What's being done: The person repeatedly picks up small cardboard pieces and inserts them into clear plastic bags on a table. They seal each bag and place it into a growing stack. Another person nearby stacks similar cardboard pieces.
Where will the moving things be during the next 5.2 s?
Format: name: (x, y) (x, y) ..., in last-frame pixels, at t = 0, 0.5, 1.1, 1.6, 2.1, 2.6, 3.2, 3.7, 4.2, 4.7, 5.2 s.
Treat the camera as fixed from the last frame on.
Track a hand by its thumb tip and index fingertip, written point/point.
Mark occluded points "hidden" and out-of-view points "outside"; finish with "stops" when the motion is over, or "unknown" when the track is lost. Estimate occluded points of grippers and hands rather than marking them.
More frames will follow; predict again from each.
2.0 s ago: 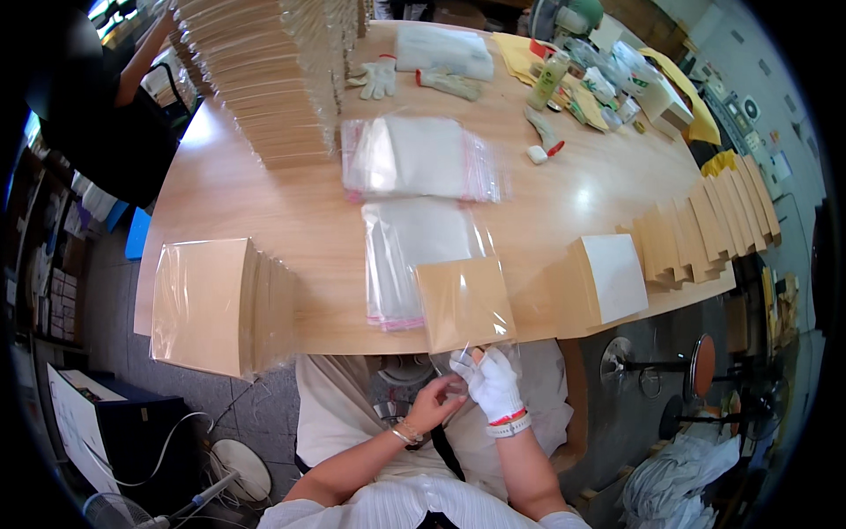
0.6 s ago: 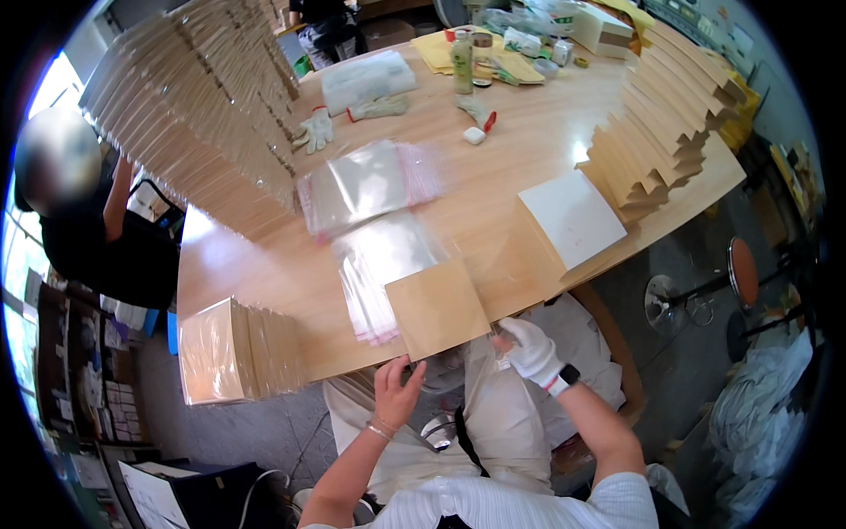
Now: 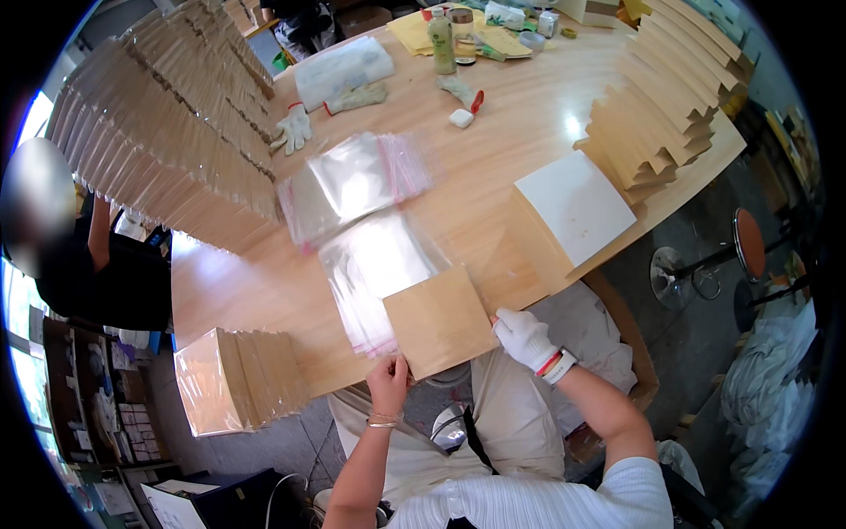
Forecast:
cardboard bundle in clear plastic bag: (440, 321) (438, 319) (209, 372) (215, 370) (199, 389) stops
white paper sheet: (575, 206) (575, 206) (575, 206) (575, 206) (569, 203) (601, 179) (606, 320) hidden hidden hidden hidden
bundle of brown cardboard sheets: hidden hidden hidden hidden hidden (568, 208) (568, 208) (566, 206) (569, 206) (587, 227) (404, 357)
left hand: (404, 357)/(407, 367) (409, 351)/(412, 346) (193, 404)/(195, 387) (201, 387)/(199, 369) (242, 490)/(246, 486) (501, 377)/(511, 363) (554, 295)/(556, 271) (577, 305)/(591, 280) (579, 312)/(593, 282) (517, 272)/(564, 274) (365, 360)/(368, 333)
right hand: (494, 322)/(503, 329) (486, 324)/(501, 326) (282, 383)/(270, 347) (248, 388)/(244, 358) (578, 243)/(584, 224) (620, 206)/(621, 207) (612, 318)/(615, 318) (580, 279)/(585, 252) (599, 284)/(596, 255) (630, 291)/(622, 259) (498, 364)/(480, 364)

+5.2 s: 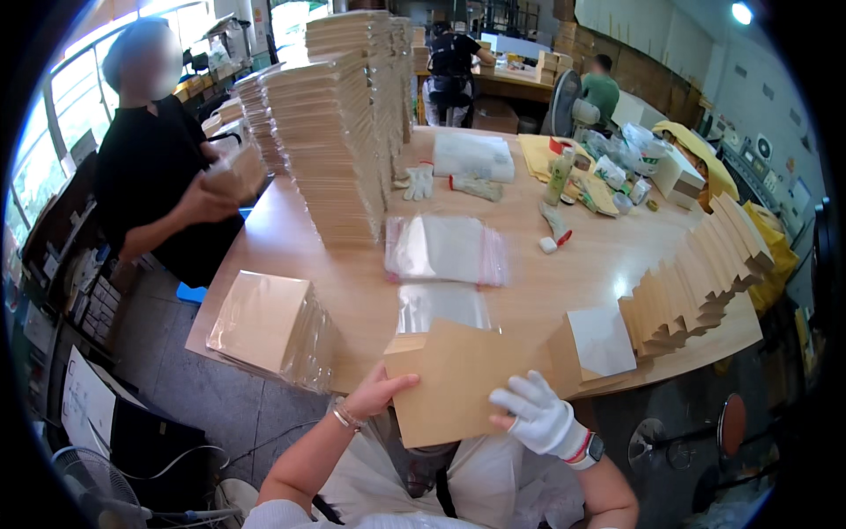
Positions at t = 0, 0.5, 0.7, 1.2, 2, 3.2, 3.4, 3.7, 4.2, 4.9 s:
bundle of brown cardboard sheets: (456, 384) (433, 362) (433, 360) (434, 365) (445, 359) (478, 399) (491, 391) (488, 382) (496, 385) (474, 410)
clear plastic bag: (442, 309) (442, 309) (442, 309) (442, 309) (442, 309) (449, 323) (450, 321) (447, 322) (446, 322) (447, 337)
left hand: (415, 376)/(422, 360) (406, 372)/(403, 345) (411, 381)/(401, 347) (411, 381)/(401, 354) (414, 371)/(409, 344) (454, 356)/(459, 348) (450, 357)/(460, 346) (448, 348)/(432, 342) (451, 358)/(448, 359) (465, 415)/(464, 413)
right hand: (513, 420)/(505, 412) (471, 365)/(475, 337) (466, 364)/(478, 329) (467, 374)/(470, 338) (480, 377)/(479, 359) (523, 406)/(520, 405) (523, 404)/(519, 406) (523, 403)/(519, 415) (524, 402)/(522, 400) (494, 438)/(494, 436)

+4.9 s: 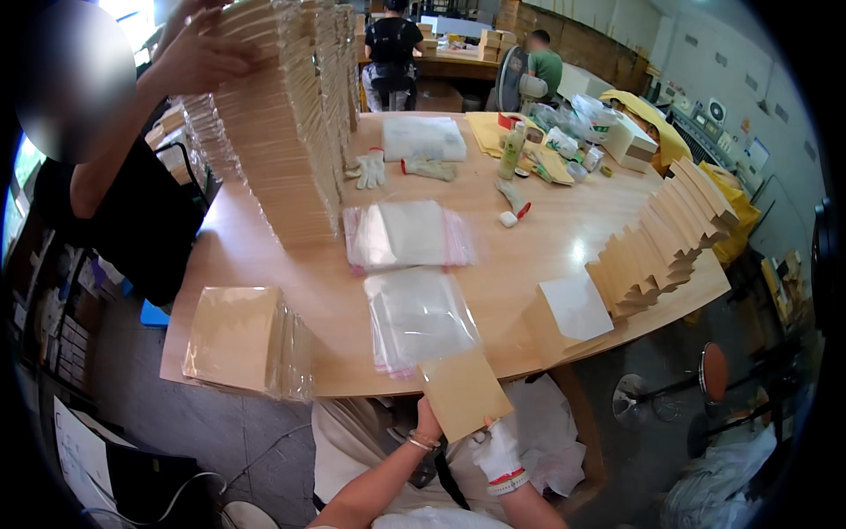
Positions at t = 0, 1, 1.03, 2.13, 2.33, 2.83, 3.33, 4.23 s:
bundle of brown cardboard sheets: (465, 393) (456, 398) (455, 395) (443, 354) (442, 352) (436, 359) (440, 358) (446, 368)
clear plastic bag: (423, 324) (425, 327) (423, 326) (440, 347) (441, 350) (435, 360) (439, 359) (445, 368)
left hand: (455, 399)/(453, 398) (459, 436)/(462, 426) (459, 437)/(462, 428) (440, 421)/(433, 406) (423, 420)/(430, 424) (408, 425)/(421, 426) (403, 426)/(412, 417) (404, 389)/(400, 387)
right hand: (489, 417)/(489, 416) (477, 426)/(475, 425) (477, 427)/(475, 426) (482, 415)/(473, 419) (453, 424)/(456, 422) (531, 436)/(534, 435) (487, 403)/(488, 400) (488, 383)/(492, 373)

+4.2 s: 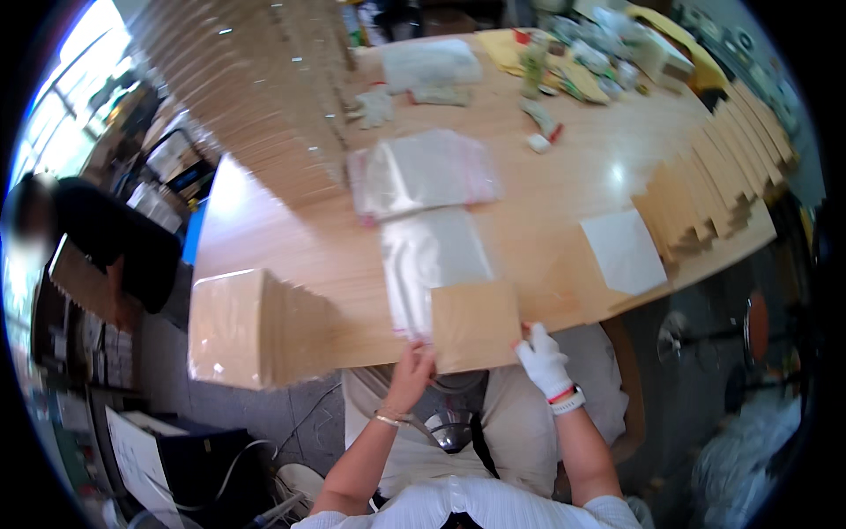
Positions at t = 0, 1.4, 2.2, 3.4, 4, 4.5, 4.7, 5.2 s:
bundle of brown cardboard sheets: (476, 325) (217, 327) stops
clear plastic bag: (476, 325) (217, 327) stops
white paper sheet: (624, 251) (621, 249) (634, 234) hidden hidden hidden hidden hidden
bundle of brown cardboard sheets: hidden hidden (610, 256) (631, 254) (487, 350) (511, 312) (516, 308) (510, 312)
left hand: (431, 351)/(428, 347) (308, 444)/(310, 445) (609, 287)/(612, 274) (469, 326)/(471, 305) (436, 295)/(439, 288) (450, 292)/(449, 300) (453, 305)/(451, 305) (468, 317)/(464, 312)
right hand: (525, 339)/(529, 326) (617, 289)/(625, 273) (649, 257)/(646, 258) (650, 288)/(649, 270) (527, 358)/(521, 345) (544, 325)/(539, 326) (548, 324)/(543, 323) (537, 340)/(529, 337)

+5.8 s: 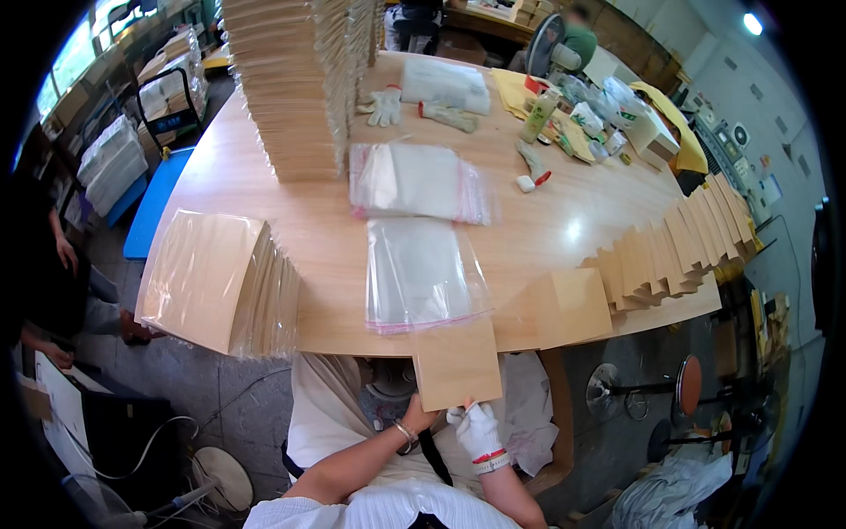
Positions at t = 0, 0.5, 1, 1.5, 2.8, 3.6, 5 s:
bundle of brown cardboard sheets: (456, 362) (447, 345) (444, 318) (448, 318) (438, 318) stops
clear plastic bag: (426, 278) (430, 282) (439, 297) (442, 311) (439, 315) stops
left hand: (442, 402)/(446, 397) (440, 395)/(443, 391) (443, 398)/(438, 385) (396, 314)/(397, 298) (407, 382)/(389, 360) (387, 396)/(396, 391) (406, 349)/(390, 327)
right hand: (470, 399)/(466, 396) (463, 381)/(462, 379) (464, 360)/(461, 355) (482, 287)/(483, 285) (506, 349)/(505, 344) (546, 430)/(549, 423) (473, 344)/(477, 328)

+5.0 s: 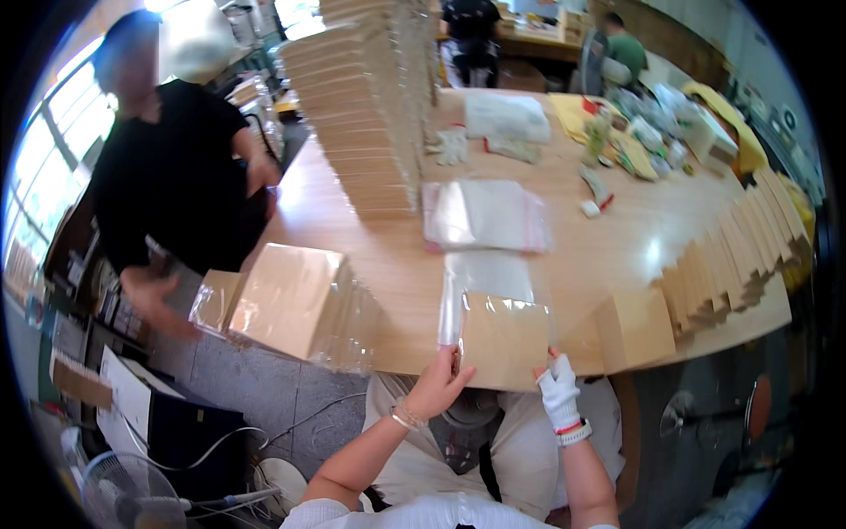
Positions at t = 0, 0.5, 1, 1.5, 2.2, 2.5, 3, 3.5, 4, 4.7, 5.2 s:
bundle of brown cardboard sheets: (505, 343) (275, 295) (294, 286) (294, 286) hidden hidden hidden hidden hidden hidden hidden
clear plastic bag: (505, 343) (275, 295) (294, 286) (294, 286) hidden hidden hidden hidden hidden hidden hidden
bundle of brown cardboard sheets: (642, 327) (642, 327) (642, 327) (642, 327) (642, 327) (643, 328) (644, 325) (600, 357) (533, 372) (533, 378) (543, 365)
left hand: (472, 370)/(459, 350) (226, 307)/(236, 292) (213, 376)/(201, 358) (613, 397)/(627, 389) (616, 388)/(632, 381) (615, 391)/(631, 383) (608, 404)/(619, 397) (584, 396)/(581, 371) (504, 422)/(505, 397) (506, 428)/(507, 404) (519, 412)/(515, 396)
right hand: (538, 368)/(544, 353) (312, 326)/(312, 300) (522, 371)/(518, 367) (630, 380)/(637, 361) (631, 383)/(639, 366) (637, 384)/(643, 366) (647, 375)/(653, 353) (603, 424)/(609, 401) (631, 379)/(643, 372) (645, 375)/(649, 366) (529, 428)/(536, 416)

